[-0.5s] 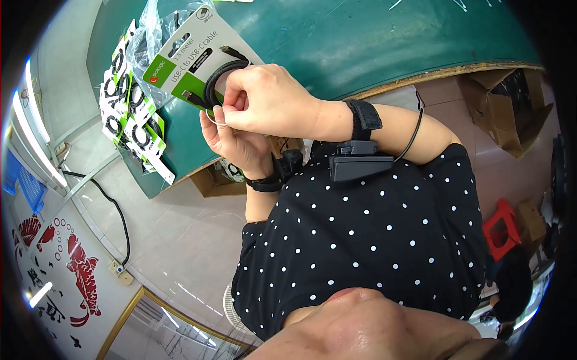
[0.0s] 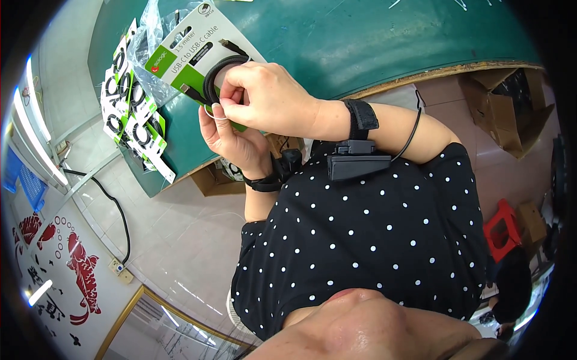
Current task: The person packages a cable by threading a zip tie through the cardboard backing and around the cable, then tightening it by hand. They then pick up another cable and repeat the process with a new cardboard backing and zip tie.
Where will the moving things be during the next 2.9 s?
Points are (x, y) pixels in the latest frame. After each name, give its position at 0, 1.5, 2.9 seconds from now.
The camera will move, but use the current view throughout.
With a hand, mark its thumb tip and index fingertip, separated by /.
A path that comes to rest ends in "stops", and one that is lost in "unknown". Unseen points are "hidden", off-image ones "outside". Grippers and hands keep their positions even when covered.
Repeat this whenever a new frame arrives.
green and white cardboard backing: (204, 57) (218, 59) (258, 61)
coiled black USB-C cable: (224, 78) (230, 83) (267, 89)
white zip tie: (215, 117) (224, 113) (265, 109)
left hand: (214, 111)/(203, 103) (229, 111)/(208, 100) (253, 110)/(239, 111)
right hand: (227, 105)/(234, 101) (240, 98)/(241, 92) (267, 96)/(267, 87)

